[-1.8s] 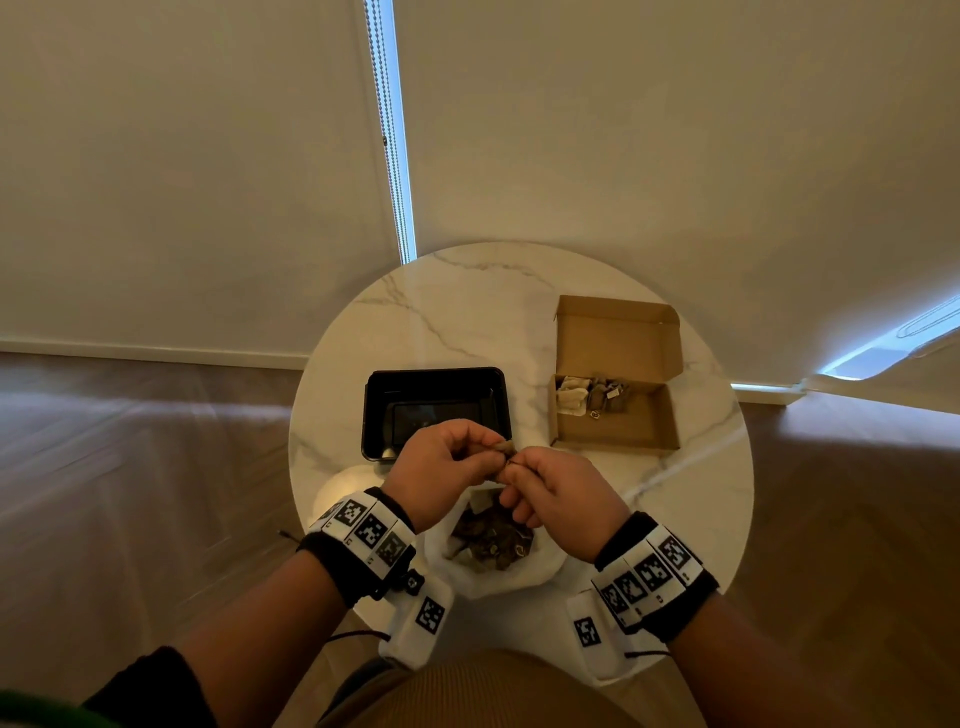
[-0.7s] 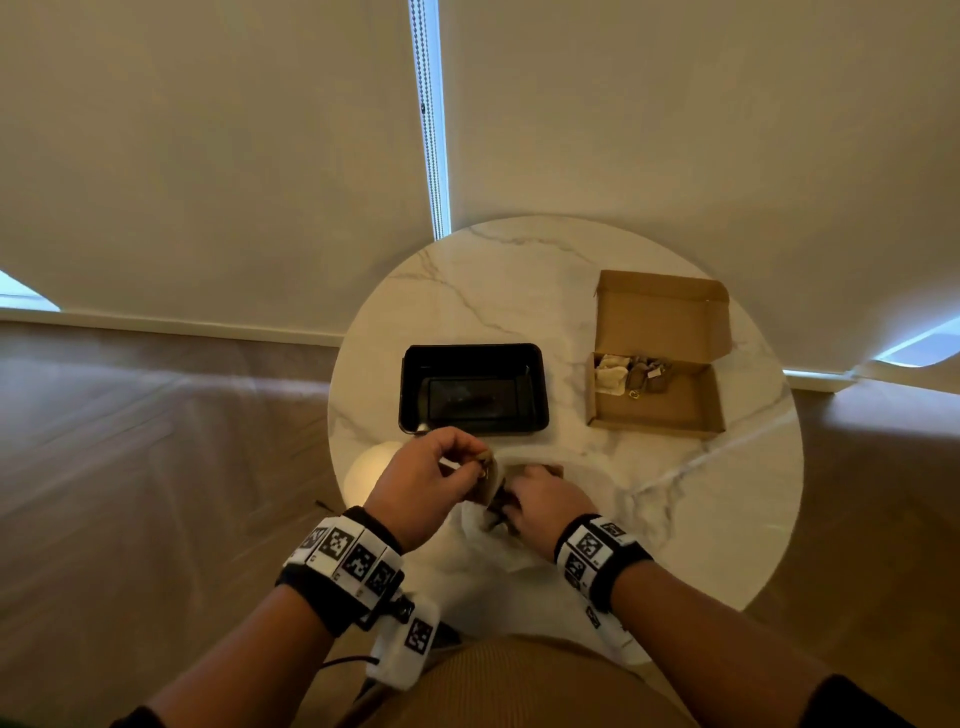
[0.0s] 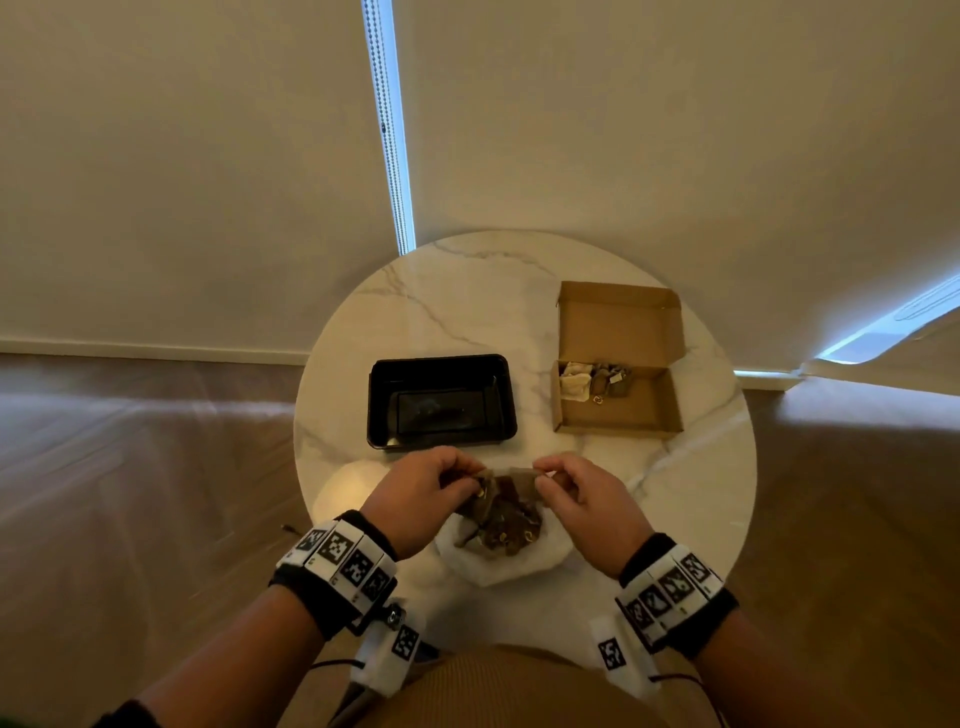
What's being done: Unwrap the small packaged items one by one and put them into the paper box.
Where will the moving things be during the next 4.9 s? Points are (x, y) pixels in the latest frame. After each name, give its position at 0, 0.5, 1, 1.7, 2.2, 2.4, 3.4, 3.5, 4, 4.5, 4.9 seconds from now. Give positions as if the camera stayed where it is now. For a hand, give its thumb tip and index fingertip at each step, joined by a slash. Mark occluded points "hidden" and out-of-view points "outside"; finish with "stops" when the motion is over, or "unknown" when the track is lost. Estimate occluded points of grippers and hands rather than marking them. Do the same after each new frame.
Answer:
brown tea bag: (480, 497) (567, 517) (541, 461) (503, 429) (525, 446) (529, 450) (572, 436) (575, 406) (573, 398) (572, 391) (572, 387)
left hand: (476, 482)/(489, 473) (579, 503)/(590, 505) (532, 454)/(544, 451) (496, 421)/(502, 415) (522, 445)/(532, 439) (525, 450)/(537, 448) (578, 420)/(589, 406) (581, 393)/(591, 381) (593, 377)/(597, 377) (568, 379)/(567, 371) (549, 372)/(550, 365)
right hand: (540, 478)/(532, 475) (587, 469)/(576, 467) (568, 481)/(554, 483) (552, 494)/(536, 482) (568, 436)/(558, 427) (556, 434)/(552, 429) (596, 441)/(596, 444) (595, 461)/(596, 465) (585, 512)/(588, 512) (590, 524)/(593, 515) (585, 509)/(584, 508)

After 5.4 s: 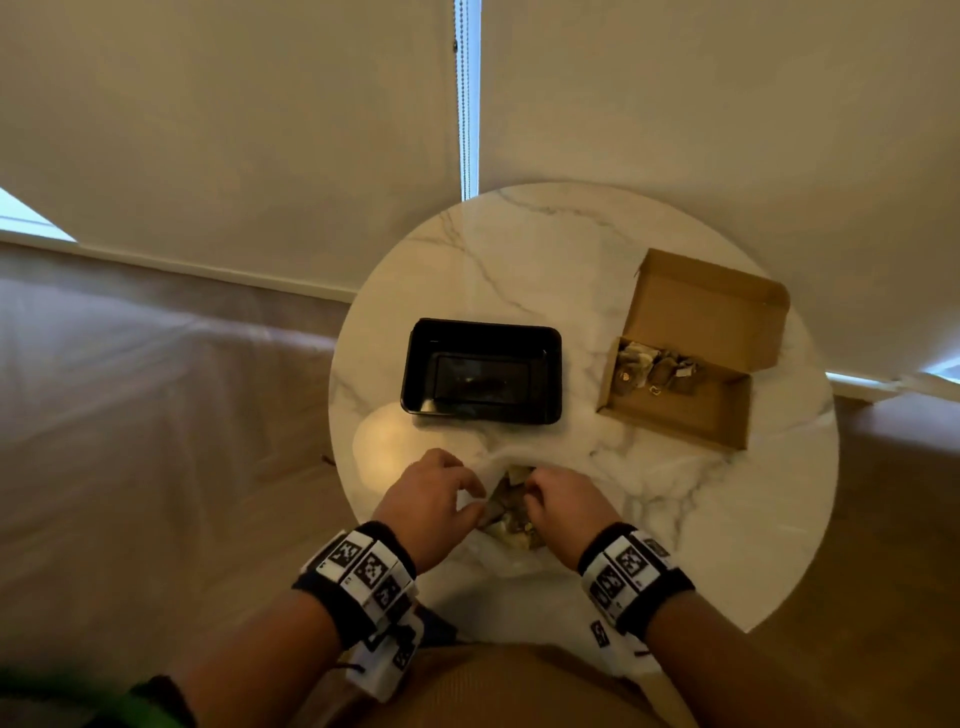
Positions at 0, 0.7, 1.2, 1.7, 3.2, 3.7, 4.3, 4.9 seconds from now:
brown tea bag: hidden hidden hidden (581, 470) (578, 362) (563, 432) (551, 421) (481, 459)
left hand: (487, 504)/(486, 492) (464, 495)/(486, 460) (472, 510)/(487, 477) (577, 475)/(588, 455) (565, 342)/(576, 353) (566, 420)/(584, 430) (550, 408)/(562, 413) (478, 451)/(486, 454)
right hand: (522, 490)/(524, 491) (534, 513)/(537, 501) (558, 508)/(548, 487) (607, 459)/(601, 429) (573, 435)/(553, 434) (590, 397)/(589, 400) (561, 406)/(570, 410) (521, 489)/(520, 494)

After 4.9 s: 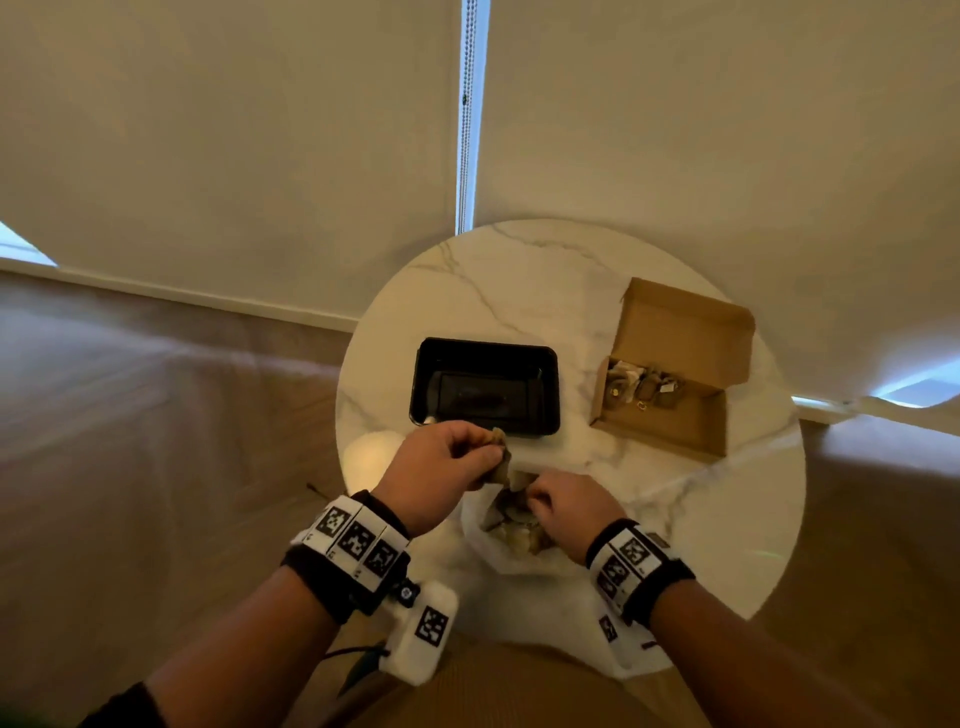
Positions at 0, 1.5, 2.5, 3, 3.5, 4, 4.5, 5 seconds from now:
brown tea bag: (498, 458) (585, 474) (582, 468) (600, 466) (641, 401) (625, 396) (630, 401) (613, 421)
left hand: (495, 450)/(502, 453) (589, 487)/(600, 484) (603, 458)/(590, 442) (614, 455)/(608, 448) (573, 469)/(563, 459) (530, 510)/(524, 503) stops
right hand: (526, 493)/(525, 500) (601, 456)/(589, 477) (608, 456)/(595, 442) (622, 444)/(615, 440) (656, 387)/(658, 383) (638, 388)/(640, 385) (639, 385)/(647, 380) (636, 439)/(619, 429)

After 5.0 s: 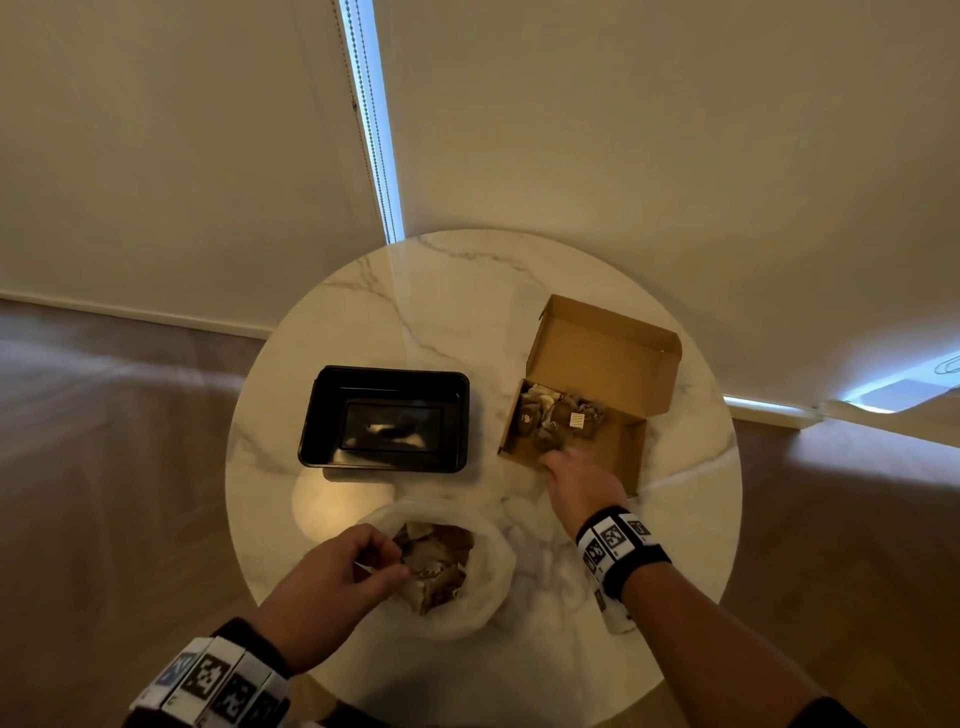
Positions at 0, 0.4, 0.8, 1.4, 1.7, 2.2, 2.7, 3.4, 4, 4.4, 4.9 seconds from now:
brown tea bag: hidden hidden hidden hidden hidden (427, 563) (425, 549) (388, 486) (397, 497) (409, 546) (441, 543)
left hand: (404, 569)/(399, 564) (401, 560)/(396, 553) (376, 557)/(379, 543) (355, 562)/(387, 513) (352, 555)/(380, 507) (382, 556)/(388, 507) (420, 522)/(433, 531) (383, 481)/(385, 477) (397, 509)/(407, 457) (397, 546)/(406, 514) (435, 514)/(448, 497)
right hand: (557, 473)/(541, 461) (547, 480)/(539, 473) (455, 518)/(450, 515) (394, 532)/(410, 528) (407, 532)/(411, 532) (442, 565)/(437, 571) (441, 569)/(428, 566) (460, 554)/(459, 551) (409, 538)/(404, 515) (425, 519)/(420, 526) (479, 474)/(477, 479)

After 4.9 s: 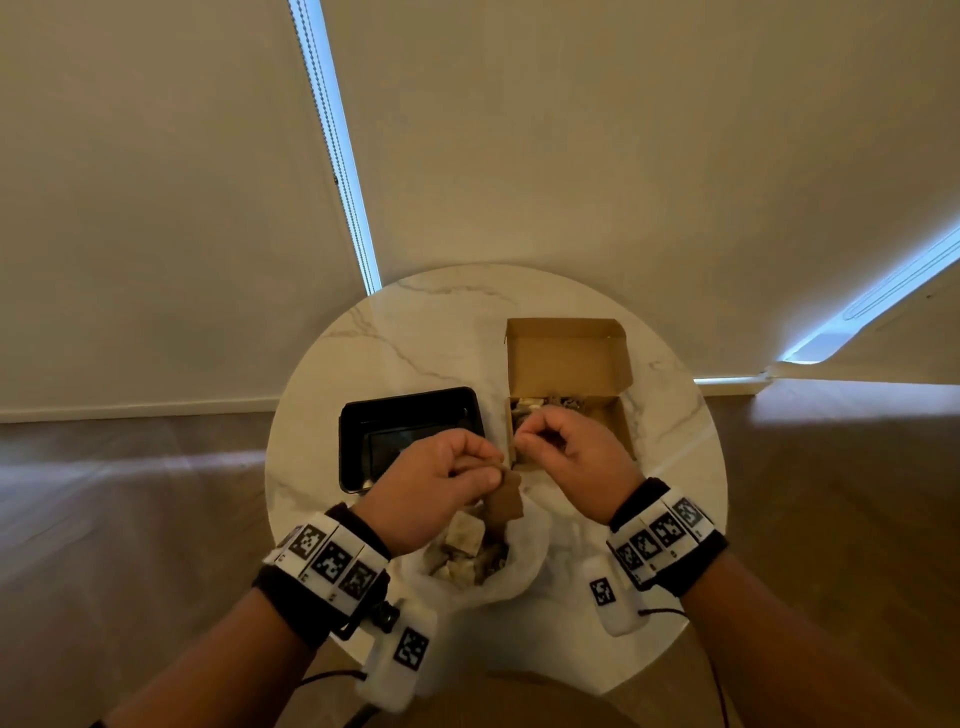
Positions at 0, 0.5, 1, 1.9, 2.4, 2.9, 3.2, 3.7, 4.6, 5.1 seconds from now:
brown tea bag: (502, 498) (485, 431) (476, 444) (478, 444) (412, 508) (396, 540) (426, 534) (498, 531) (582, 433) (590, 403)
left hand: (494, 475)/(500, 460) (475, 406)/(476, 404) (483, 430)/(479, 416) (483, 440)/(476, 425) (413, 499)/(416, 482) (405, 525)/(413, 512) (424, 528)/(441, 520) (503, 516)/(515, 513) (484, 524)/(479, 508) (489, 542)/(487, 534)
right hand: (519, 438)/(518, 443) (498, 470)/(491, 476) (499, 460)/(487, 442) (494, 432)/(489, 424) (461, 505)/(478, 519) (457, 524)/(469, 532) (476, 521)/(482, 518) (515, 525)/(499, 527) (585, 441)/(584, 433) (603, 401)/(600, 399)

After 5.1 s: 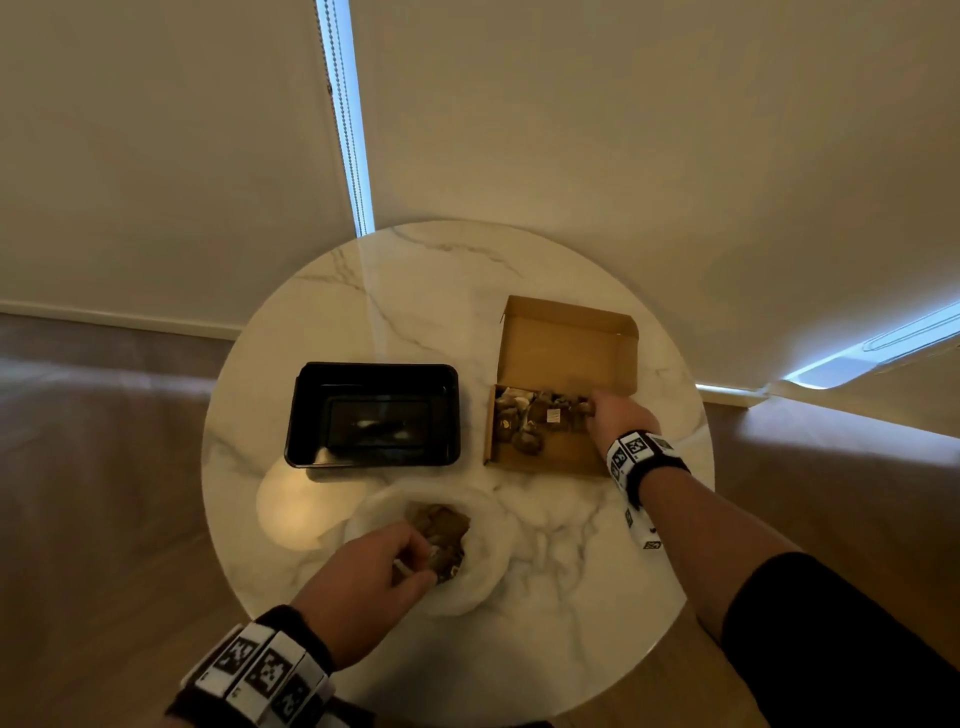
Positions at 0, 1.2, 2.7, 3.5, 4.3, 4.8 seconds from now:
brown tea bag: hidden hidden (390, 485) (432, 560) (413, 499) (394, 503)
left hand: (436, 568)/(435, 558) (438, 508)/(441, 507) (373, 479)/(397, 451) (424, 553)/(438, 546) (421, 507)/(413, 487) (402, 503)/(398, 483)
right hand: (595, 412)/(592, 409) (458, 557)/(460, 557) (440, 533)/(439, 520) (464, 489)/(461, 490) (430, 511)/(433, 495) (423, 488)/(413, 484)

